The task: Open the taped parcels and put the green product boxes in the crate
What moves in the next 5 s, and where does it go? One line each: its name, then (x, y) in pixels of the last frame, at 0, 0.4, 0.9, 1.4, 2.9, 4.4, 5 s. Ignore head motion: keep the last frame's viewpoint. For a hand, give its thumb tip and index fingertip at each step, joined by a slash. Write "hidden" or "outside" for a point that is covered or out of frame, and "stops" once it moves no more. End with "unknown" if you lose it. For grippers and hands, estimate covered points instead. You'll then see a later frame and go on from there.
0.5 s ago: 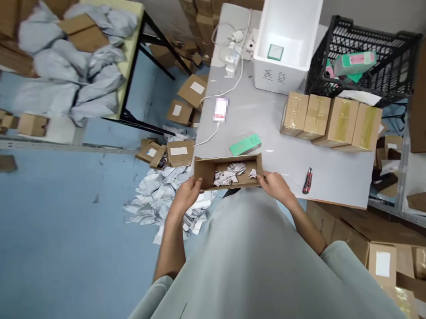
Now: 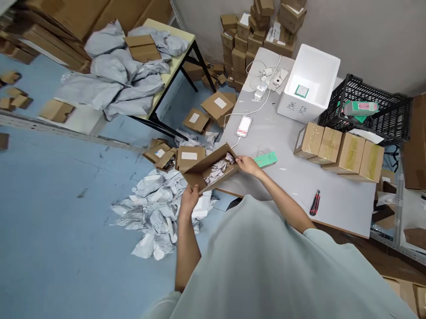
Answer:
green product box with pink picture: (266, 159) (266, 159) (266, 170) (285, 175) (278, 189) (309, 183) (314, 184)
left hand: (199, 182)/(199, 182) (217, 173)/(208, 163) (256, 181)/(257, 164) (279, 184)/(276, 176) (262, 182)/(266, 190) (309, 189)/(299, 180) (305, 188)/(296, 188)
right hand: (236, 160)/(234, 165) (264, 161)/(263, 150) (276, 179)/(275, 169) (301, 178)/(308, 173) (295, 191)/(295, 188) (314, 196)/(310, 182) (315, 196)/(314, 186)

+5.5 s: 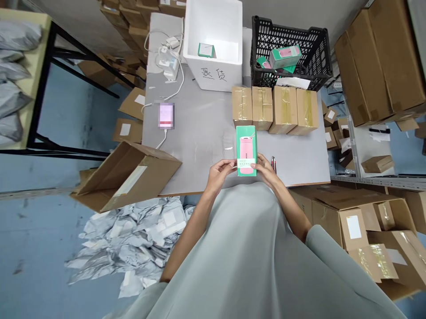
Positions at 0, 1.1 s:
left hand: (234, 161)/(234, 162) (241, 171)/(239, 164)

